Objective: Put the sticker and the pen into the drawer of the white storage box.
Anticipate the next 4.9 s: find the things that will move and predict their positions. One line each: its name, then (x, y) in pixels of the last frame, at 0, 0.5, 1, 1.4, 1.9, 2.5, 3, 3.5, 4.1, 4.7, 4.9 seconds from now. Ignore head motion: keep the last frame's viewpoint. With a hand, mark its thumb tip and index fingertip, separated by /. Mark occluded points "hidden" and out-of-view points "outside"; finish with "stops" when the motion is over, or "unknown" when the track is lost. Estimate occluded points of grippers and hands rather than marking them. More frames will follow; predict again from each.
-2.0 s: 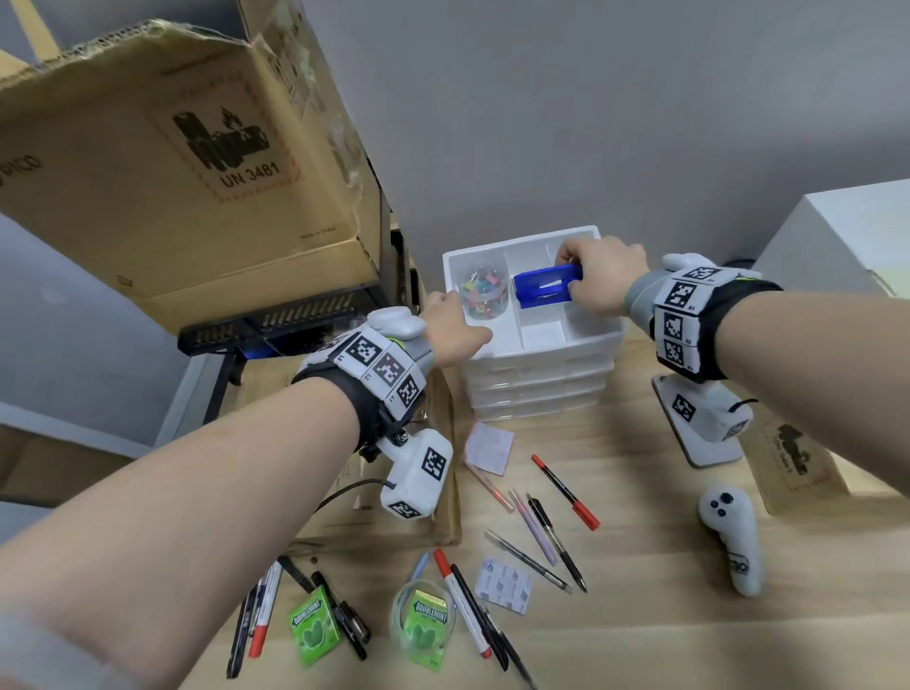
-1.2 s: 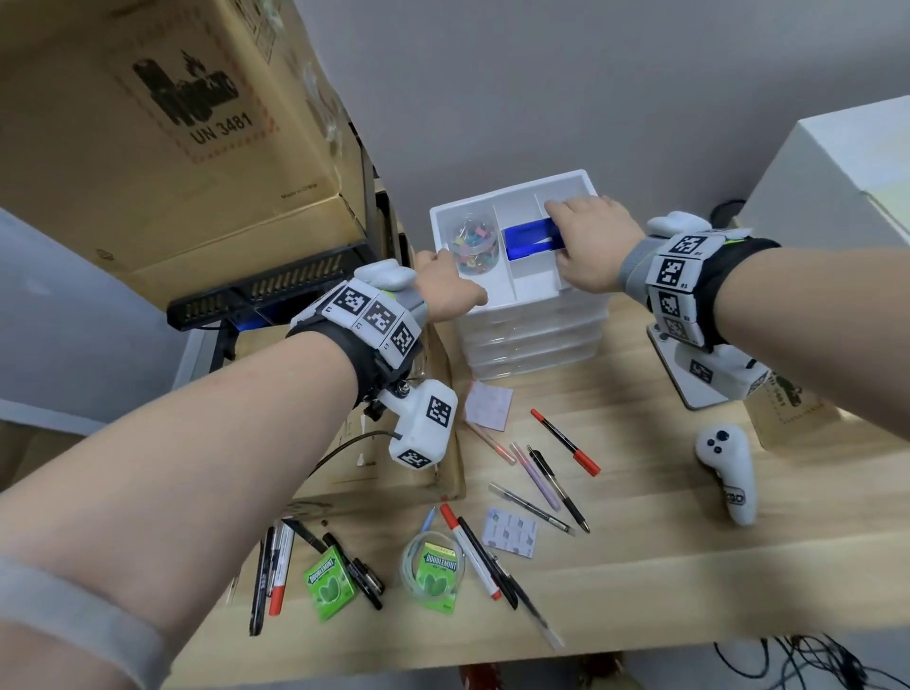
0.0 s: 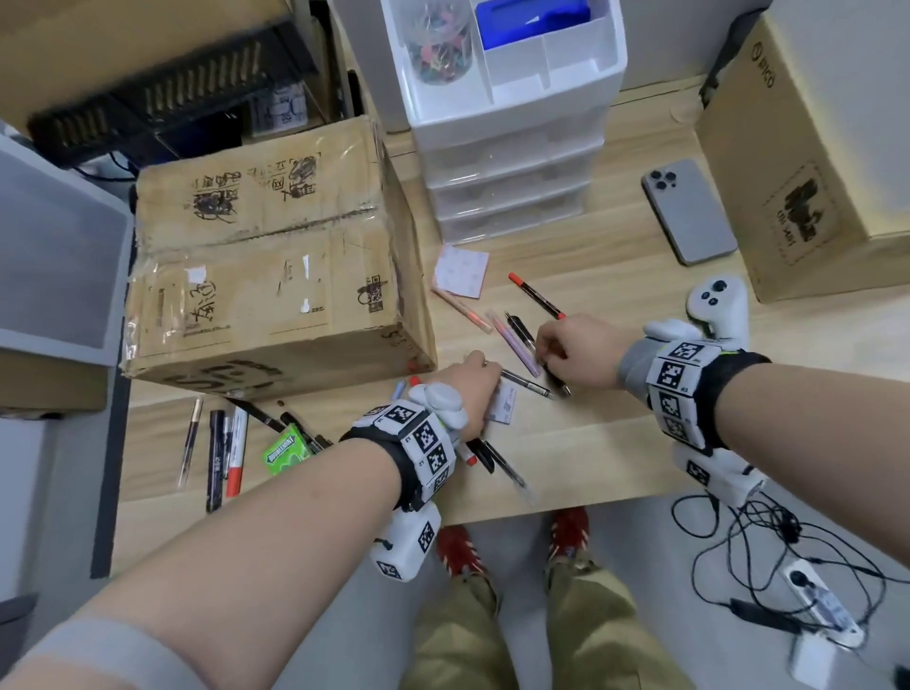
white printed sticker sheet: (503, 403) (498, 376) (493, 342) (525, 326) (573, 219) (515, 154) (452, 30) (436, 73) (443, 93) (451, 87) (451, 87)
pale pink sticker sheet: (461, 270) (461, 270) (452, 272) (480, 255) (543, 185) (534, 172) (439, 21) hidden hidden hidden hidden
left hand: (469, 416)/(483, 388) (496, 377)/(472, 380) (480, 356)/(470, 355) (507, 342)/(497, 337) (541, 238)/(530, 232) (488, 167)/(484, 143) (447, 66)/(433, 83) (414, 112)/(399, 45) (412, 113)/(402, 71) (469, 207)/(466, 160) (499, 262)/(500, 252)
right hand: (556, 354)/(545, 360) (524, 294)/(511, 288) (467, 294)/(477, 254) (502, 261)/(494, 256) (585, 197)/(566, 189) (537, 116)/(508, 124) (469, 28)/(452, 7) (456, 56)/(445, 35) (476, 98)/(482, 106) (512, 132)/(498, 122) (557, 221)/(542, 218)

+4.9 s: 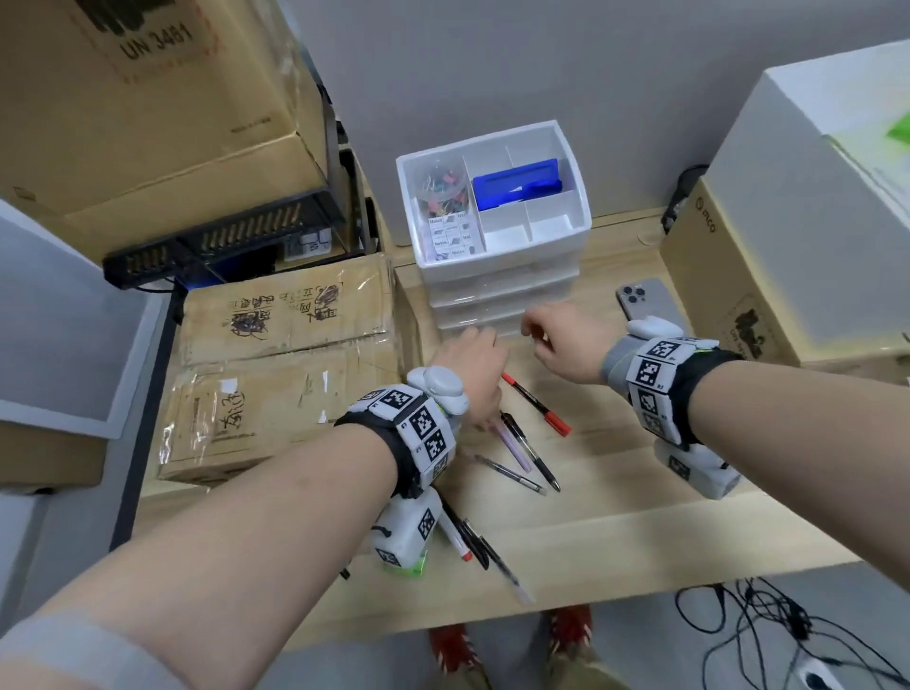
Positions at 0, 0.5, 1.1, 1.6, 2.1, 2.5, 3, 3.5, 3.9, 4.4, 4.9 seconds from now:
red and black pen: (536, 403) (522, 388) (522, 393) (530, 408) (531, 397) (508, 390) (512, 400) (536, 386) (548, 300) (539, 296) (534, 344)
black ballpoint pen: (530, 451) (530, 451) (530, 451) (530, 451) (539, 395) (504, 397) (506, 401) (535, 358) (561, 282) (554, 276) (550, 327)
clear pen with dark cap: (509, 474) (509, 474) (504, 434) (464, 383) (454, 388) (465, 389) (474, 410) hidden hidden hidden hidden
lilac pen: (513, 444) (513, 444) (513, 444) (513, 444) (513, 444) (513, 444) (482, 415) (496, 367) (509, 323) (511, 310) (502, 359)
thin orange-pink pen: (458, 406) (458, 406) (458, 406) (442, 393) hidden hidden hidden hidden hidden hidden hidden
translucent plastic drawer: (505, 285) (505, 285) (505, 285) (505, 285) (505, 285) (505, 285) (505, 285) (505, 285) (505, 285) (494, 282) (500, 306)
left hand: (491, 375)/(492, 364) (474, 463)/(486, 449) (480, 438)/(474, 430) (462, 411)/(444, 396) (471, 413)/(460, 417) (470, 407)/(475, 426) (484, 428)/(478, 436) (525, 408)/(517, 406) (438, 270)/(433, 277) (422, 240)/(407, 231) (411, 238)/(408, 245)
right hand: (540, 339)/(528, 335) (542, 417)/(540, 413) (531, 408)/(537, 416) (531, 447)/(543, 434) (542, 414)/(554, 416) (517, 416)/(520, 412) (510, 422)/(514, 432) (501, 374)/(515, 389) (522, 295)/(517, 304) (509, 291)/(522, 291) (499, 329)/(504, 334)

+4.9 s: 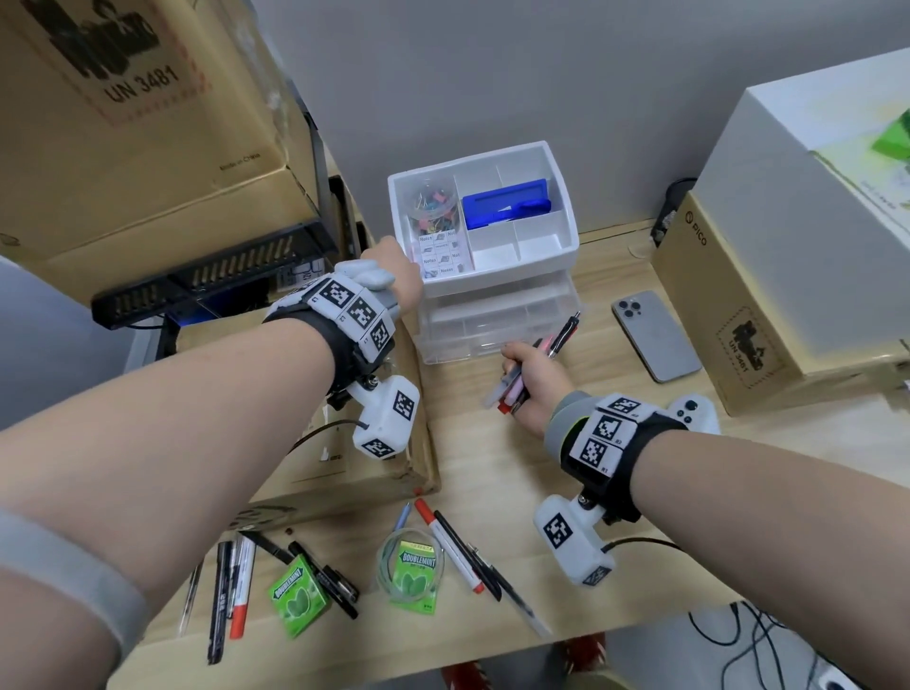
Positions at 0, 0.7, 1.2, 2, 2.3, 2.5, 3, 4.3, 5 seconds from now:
red and black pen: (536, 367) (482, 254) (477, 319) hidden hidden hidden hidden hidden hidden
black ballpoint pen: (552, 350) (473, 256) (470, 320) hidden hidden hidden hidden hidden hidden
white marker with red cap: (449, 545) (449, 545) (449, 545) (449, 545) (449, 545) (449, 545) (449, 545) (449, 545) (425, 597)
black and clear pens: (483, 568) (483, 568) (483, 568) (483, 568) (483, 568) (483, 568) (483, 568) (454, 510) (482, 514)
light blue pen: (404, 515) (404, 515) (404, 515) (404, 515) (404, 515) (404, 515) (404, 515) (404, 515) (360, 541)
translucent plastic drawer: (500, 331) (472, 341) (472, 341) (500, 307) stops
left hand: (407, 267)/(404, 274) (415, 266)/(412, 273) (411, 269)/(411, 275) (410, 271)/(409, 277) (411, 267)/(394, 265) (432, 300)/(420, 288) (465, 498)/(474, 481) (370, 571)/(362, 572) (345, 564)/(325, 587)
right hand: (500, 354)/(505, 359) (459, 260)/(458, 267) (467, 326)/(473, 312) (480, 355)/(477, 320) (494, 390)/(490, 365) (513, 455)/(523, 456) (495, 577)/(509, 559) (441, 529)/(461, 526) (466, 506)/(478, 531)

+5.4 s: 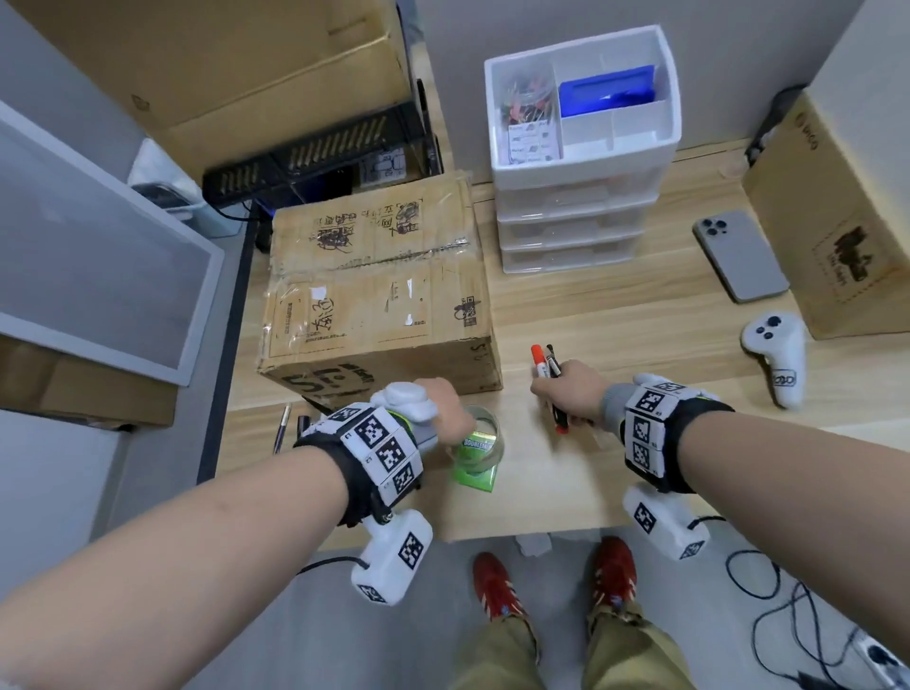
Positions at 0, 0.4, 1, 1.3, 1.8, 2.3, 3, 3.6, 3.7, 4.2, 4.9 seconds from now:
white marker with red cap: (547, 387) (593, 353) (625, 232) (614, 220) (615, 249) (635, 254) (561, 209) (566, 191) stops
black and clear pens: (556, 381) (592, 340) (638, 224) (633, 210) (630, 233) (633, 233) (557, 193) (631, 206) (631, 206) (631, 206) hidden
light blue pen: (493, 376) (564, 334) (617, 245) (613, 224) (610, 249) (627, 242) hidden hidden hidden hidden hidden
translucent plastic drawer: (576, 199) (576, 199) (576, 199) (584, 193) (590, 194) (596, 192) (596, 192) (596, 192) (596, 202) (592, 204) (588, 207)
left hand: (462, 415)/(445, 424) (555, 368)/(556, 380) (568, 182)/(554, 178) (514, 151)/(501, 145) (526, 158)/(504, 165) (528, 159)/(503, 164) (527, 157)/(502, 163) (523, 156)/(501, 166) (521, 158)/(501, 166) (499, 165)/(496, 169) (279, 122)/(288, 110)
right hand: (538, 387)/(549, 395) (567, 338)/(568, 360) (599, 225)/(619, 226) (594, 200)/(618, 204) (590, 228)/(607, 225) (599, 250)/(608, 255) (550, 207)/(569, 206) (564, 244)/(559, 242) (564, 250)/(558, 250) (559, 244)/(551, 230) (303, 326)/(324, 329)

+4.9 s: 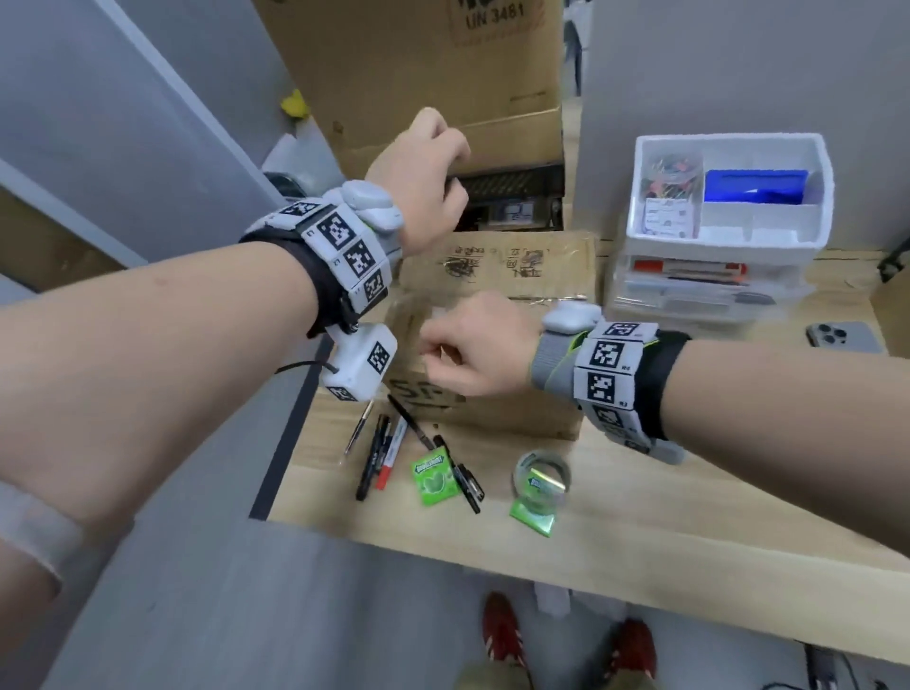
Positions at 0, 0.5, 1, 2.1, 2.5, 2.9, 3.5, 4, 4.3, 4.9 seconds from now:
black capped pens: (461, 475) (461, 475) (443, 450) (432, 450) (403, 433) (418, 399) (571, 255) (740, 200) (730, 200) (653, 261)
white marker with red cap: (391, 452) (391, 452) (388, 444) (388, 445) (383, 480) (423, 453) (554, 319) (693, 255) (690, 248) (624, 265)
translucent plastic drawer: (704, 296) (704, 296) (704, 296) (704, 296) (704, 296) (704, 296) (704, 296) (704, 296) (682, 290) (712, 284)
left hand: (455, 181)/(461, 170) (309, 390)/(306, 386) (381, 460)/(371, 454) (387, 475)/(377, 480) (375, 506)/(363, 513) (419, 483)/(417, 492) (581, 337)/(572, 347) (643, 292)/(640, 255) (637, 305)/(642, 270) (647, 311)/(634, 304)
right hand: (435, 355)/(451, 360) (460, 481)/(465, 480) (465, 479)/(471, 454) (441, 475)/(455, 476) (415, 455)/(427, 463) (435, 419)/(441, 433) (557, 276)/(564, 298) (727, 211)/(732, 230) (720, 208)/(729, 223) (670, 271)/(672, 261)

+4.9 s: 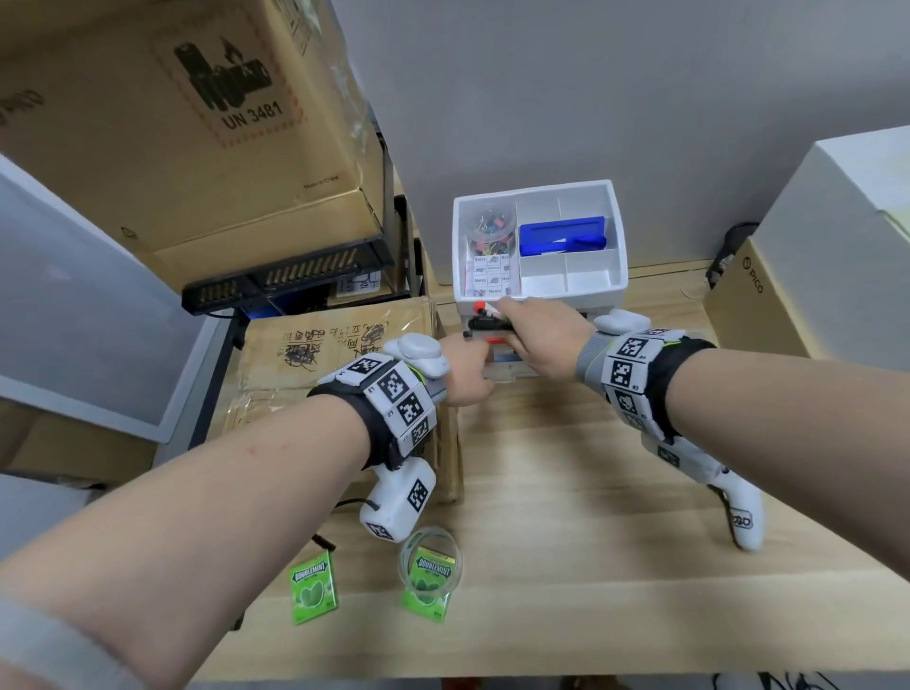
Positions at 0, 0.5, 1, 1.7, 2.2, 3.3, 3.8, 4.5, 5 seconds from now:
black capped pens: (489, 323) (510, 344) hidden hidden hidden hidden hidden hidden hidden
white marker with red cap: (491, 312) (503, 340) (539, 338) stops
black marker: (214, 596) (214, 596) (214, 596) (214, 596) (214, 596) (148, 573) (25, 503) (488, 315) (540, 292)
thin clear pen: (222, 549) (222, 549) (222, 549) (222, 549) (222, 549) (210, 540) (146, 429) (521, 299) (532, 281)
black gel pen: (283, 526) (283, 526) (283, 526) (283, 526) (283, 526) (220, 542) (170, 525) hidden hidden
translucent plastic drawer: (509, 366) (581, 334) stops
left hand: (489, 376)/(481, 367) (465, 376)/(474, 367) (329, 360)/(335, 351) (166, 581)/(153, 561) (238, 598)/(205, 581) (196, 580)/(192, 583) (140, 471)/(126, 502) (474, 370)/(489, 352) (481, 365)/(473, 338)
right hand: (503, 332)/(506, 320) (511, 354)/(505, 337) (382, 362)/(373, 356) (210, 574)/(205, 565) (266, 575)/(263, 544) (247, 585)/(252, 586) (118, 517)/(150, 537) (482, 311)/(480, 339) (535, 305)/(540, 305)

